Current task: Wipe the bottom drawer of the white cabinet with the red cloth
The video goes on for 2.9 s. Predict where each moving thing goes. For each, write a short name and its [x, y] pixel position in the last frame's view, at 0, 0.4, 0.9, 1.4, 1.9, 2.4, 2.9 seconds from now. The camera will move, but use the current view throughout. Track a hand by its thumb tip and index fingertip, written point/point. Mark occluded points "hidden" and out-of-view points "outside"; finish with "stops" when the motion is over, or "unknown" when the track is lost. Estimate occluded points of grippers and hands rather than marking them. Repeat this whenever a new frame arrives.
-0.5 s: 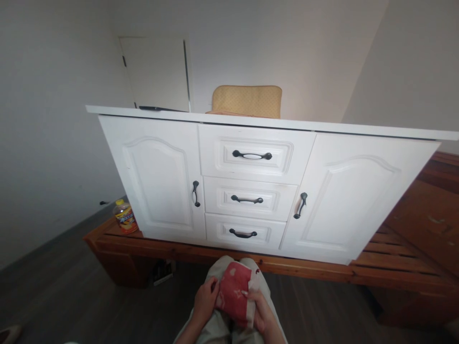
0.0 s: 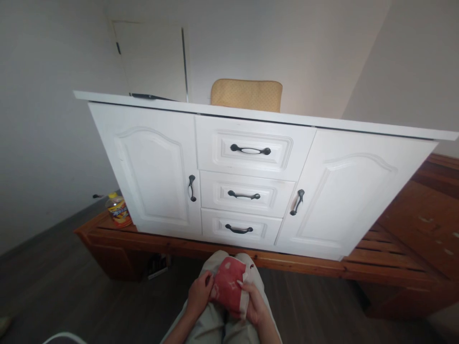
left hand: [211, 276]/[213, 283] [210, 277]/[212, 283] [209, 275]/[212, 282] [203, 268]/[204, 279] [205, 274]/[204, 285] [229, 244]/[228, 243] [244, 231]/[246, 232]
right hand: [239, 286]/[234, 276] [237, 289]/[234, 275] [239, 282]/[232, 276] [242, 267]/[233, 272] stops

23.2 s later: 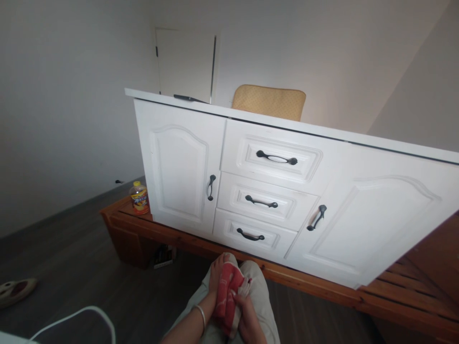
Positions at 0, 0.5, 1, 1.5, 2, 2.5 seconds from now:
red patterned cloth: hidden [251, 299] [263, 287] [253, 292] [247, 290] [247, 289]
left hand: [229, 269]/[231, 258] [230, 266]/[230, 256] [231, 265]/[230, 256] [228, 266]/[229, 256] [227, 262]/[230, 255] [256, 233]/[256, 233]

